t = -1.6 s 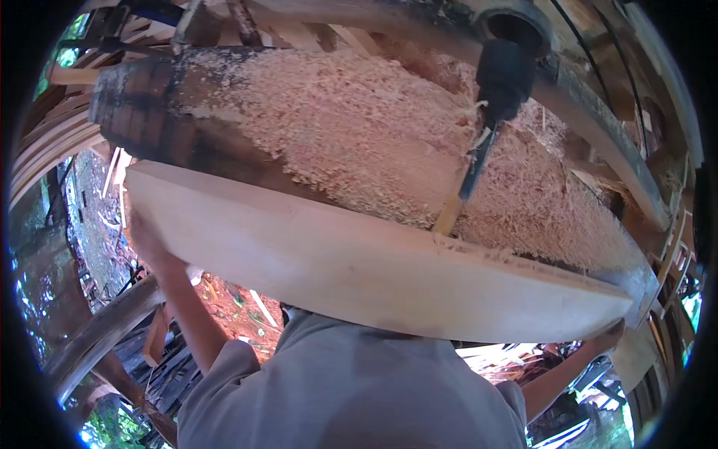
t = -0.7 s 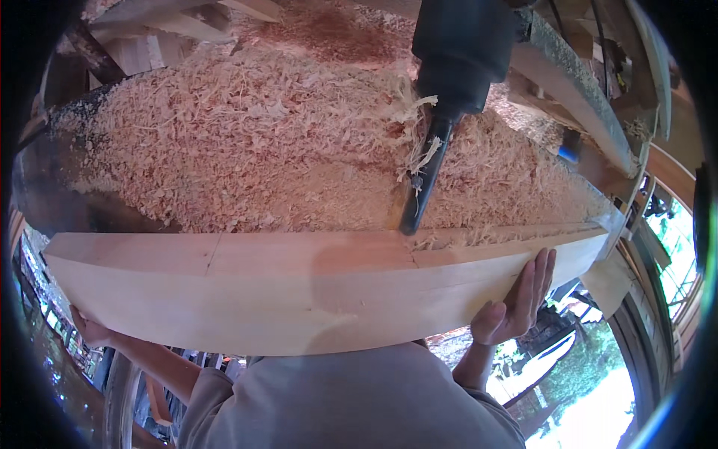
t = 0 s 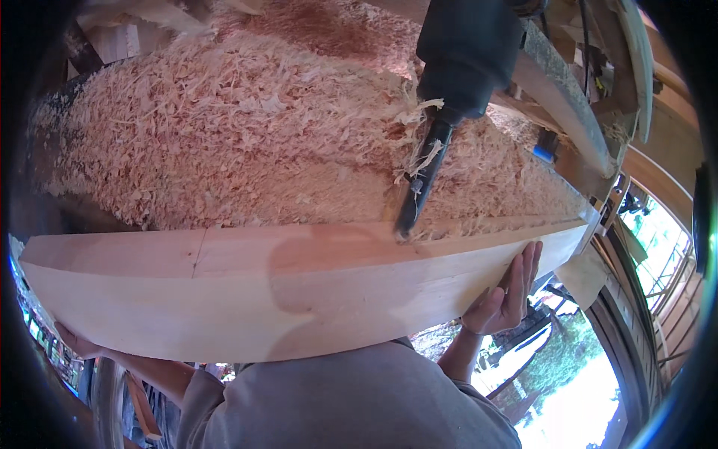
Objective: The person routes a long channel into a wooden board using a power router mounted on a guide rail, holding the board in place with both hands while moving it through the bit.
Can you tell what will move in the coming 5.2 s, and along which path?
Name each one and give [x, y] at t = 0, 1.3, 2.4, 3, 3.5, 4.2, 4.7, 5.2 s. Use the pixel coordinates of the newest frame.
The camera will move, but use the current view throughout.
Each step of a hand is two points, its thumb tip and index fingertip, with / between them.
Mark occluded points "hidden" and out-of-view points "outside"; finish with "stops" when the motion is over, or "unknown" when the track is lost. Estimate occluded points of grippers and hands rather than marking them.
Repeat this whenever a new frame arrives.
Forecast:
long pale wooden board: [309, 290] [306, 268] [295, 276] [298, 287] [301, 280] [291, 251] [296, 273] [294, 266]
left hand: [65, 308]/[59, 307] [52, 292]/[53, 290] [55, 286]/[50, 283] [68, 314]/[62, 315] [63, 312]/[57, 310] [43, 277]/[40, 276] [59, 298]/[56, 299] [53, 294]/[52, 294]
right hand: [502, 290]/[519, 250] [500, 273]/[527, 235] [487, 256]/[533, 212] [485, 282]/[530, 235] [492, 275]/[532, 232] [496, 253]/[538, 207] [490, 273]/[531, 227] [511, 270]/[534, 230]

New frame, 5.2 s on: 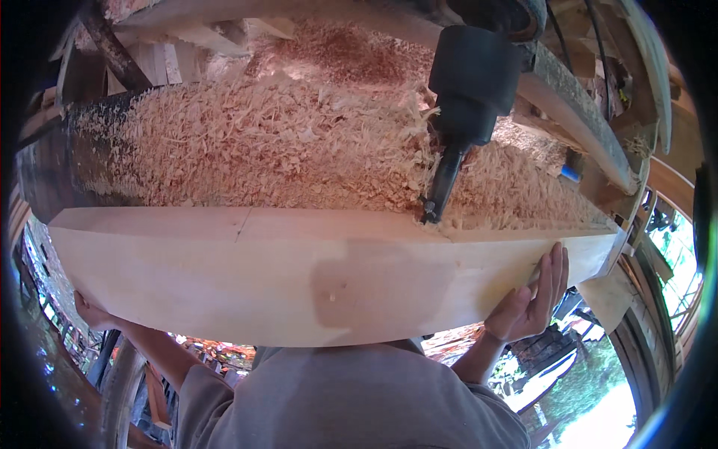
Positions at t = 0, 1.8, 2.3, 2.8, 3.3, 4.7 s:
long pale wooden board: [323, 276] [336, 292] [335, 282] [332, 266] [325, 251] [341, 292]
left hand: [82, 282]/[80, 281] [85, 294]/[84, 292] [82, 280]/[81, 275] [76, 260]/[76, 260] [71, 244]/[70, 242] [91, 287]/[91, 283]
right hand: [526, 287]/[550, 249] [508, 293]/[550, 251] [525, 303]/[544, 265] [532, 301]/[544, 266] [538, 285]/[558, 253] [518, 287]/[552, 251]

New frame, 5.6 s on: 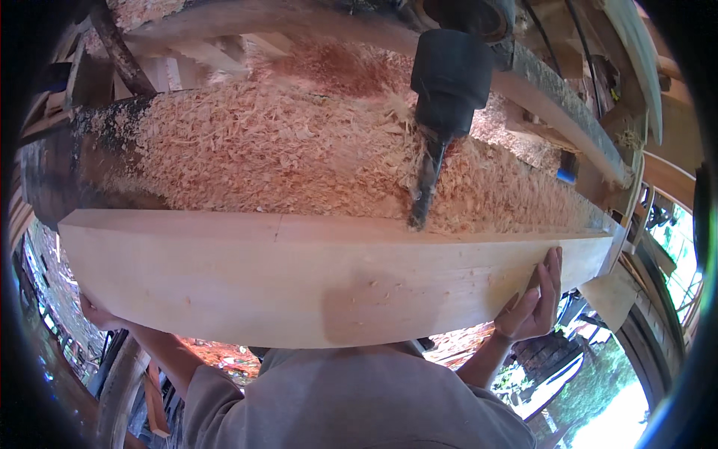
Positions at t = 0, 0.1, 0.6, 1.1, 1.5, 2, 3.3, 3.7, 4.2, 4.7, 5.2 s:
long pale wooden board: [325, 280] [326, 277] [330, 263] [324, 252] [328, 287] [330, 296] [316, 270] [311, 255] [313, 269] [327, 303] [328, 293]
left hand: [88, 281]/[88, 284] [88, 277]/[90, 281] [79, 265]/[77, 264] [79, 238]/[75, 237] [98, 280]/[96, 283] [98, 300]/[90, 300] [78, 267]/[75, 266] [74, 257]/[74, 259] [87, 260]/[85, 264] [99, 309]/[97, 303] [90, 292]/[87, 291]
right hand: [537, 291]/[542, 259] [539, 288]/[542, 258] [543, 276]/[545, 251] [536, 260]/[555, 229] [514, 278]/[547, 240] [456, 314]/[477, 276] [464, 291]/[492, 256] [465, 272]/[527, 225] [436, 281]/[499, 231] [460, 315]/[489, 272] [475, 308]/[491, 272]

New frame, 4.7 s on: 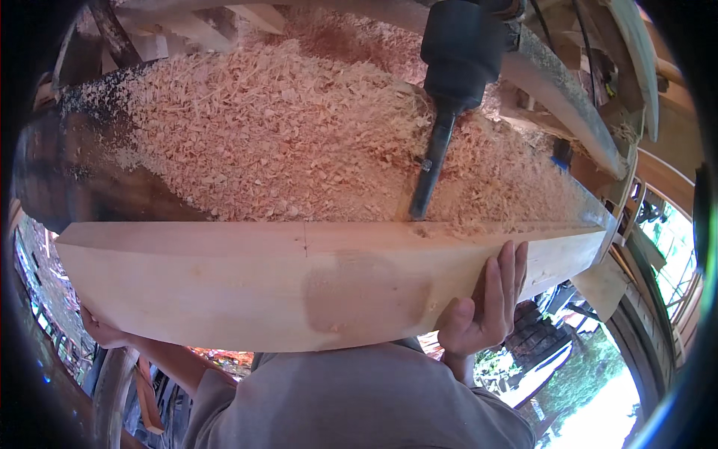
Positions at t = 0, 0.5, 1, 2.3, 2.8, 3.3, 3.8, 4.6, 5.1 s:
long pale wooden board: [322, 285] [323, 274] [320, 259] [317, 239] [327, 282] [327, 274] [326, 263] [319, 236] [305, 224]
left hand: [86, 302]/[85, 296] [77, 285]/[74, 284] [76, 273]/[80, 271] [73, 241]/[75, 241] [90, 297]/[87, 296] [84, 289]/[80, 290] [82, 277]/[83, 275] [71, 250]/[74, 249] [75, 225]/[77, 219]
right hand: [463, 295]/[491, 252] [479, 289]/[493, 252] [496, 279]/[497, 254] [455, 250]/[512, 202] [466, 285]/[501, 241] [479, 276]/[507, 235] [495, 280]/[504, 250] [513, 262]/[518, 235] [483, 236]/[527, 198]

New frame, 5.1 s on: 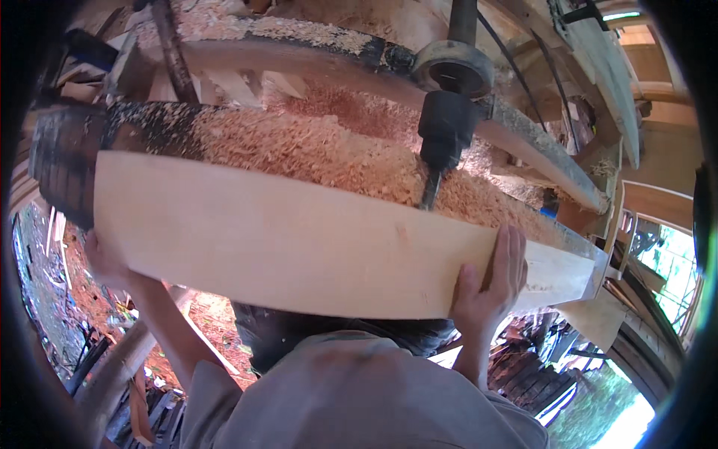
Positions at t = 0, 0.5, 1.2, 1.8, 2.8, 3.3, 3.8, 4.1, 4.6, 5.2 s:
long pale wooden board: [331, 251] [340, 302] [342, 299] [323, 277] [350, 254] [349, 300] [346, 299] [344, 293] [339, 285] [343, 269]
left hand: [103, 223]/[104, 220] [112, 287]/[108, 288] [97, 289]/[96, 280] [120, 272]/[122, 261] [105, 215]/[103, 204] [113, 289]/[109, 283] [110, 293]/[99, 286] [111, 290]/[102, 284] [110, 276]/[107, 272] [102, 259]/[97, 254]
right hand: [471, 265]/[506, 231] [464, 298]/[499, 263] [477, 295]/[499, 264] [495, 289]/[501, 268] [485, 267]/[507, 244] [476, 294]/[501, 264] [485, 291]/[505, 262] [495, 288]/[506, 265] [507, 287]/[502, 276] [515, 280]/[505, 272]

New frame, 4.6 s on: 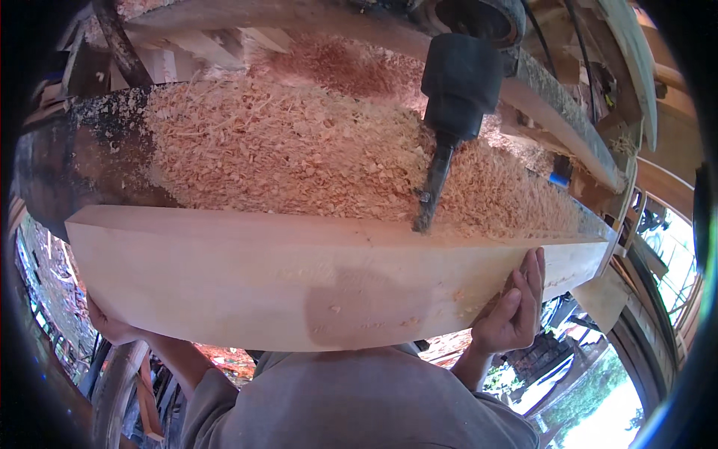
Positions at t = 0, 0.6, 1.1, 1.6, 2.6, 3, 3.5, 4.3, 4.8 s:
long pale wooden board: [323, 283] [326, 266] [330, 255] [337, 302] [323, 289] [317, 282] [310, 269] [332, 252] [337, 302]
left hand: [97, 286]/[94, 280] [85, 272]/[82, 266] [79, 247]/[75, 248] [118, 296]/[107, 299] [105, 300]/[102, 288] [108, 292]/[101, 285] [105, 278]/[97, 279] [90, 234]/[81, 227] [105, 315]/[109, 302]
right hand: [520, 287]/[514, 269] [529, 279]/[519, 265] [529, 272]/[539, 246] [494, 285]/[526, 254] [484, 307]/[491, 278] [488, 301]/[498, 272] [492, 292]/[501, 264] [478, 260]/[519, 215] [479, 300]/[499, 265]

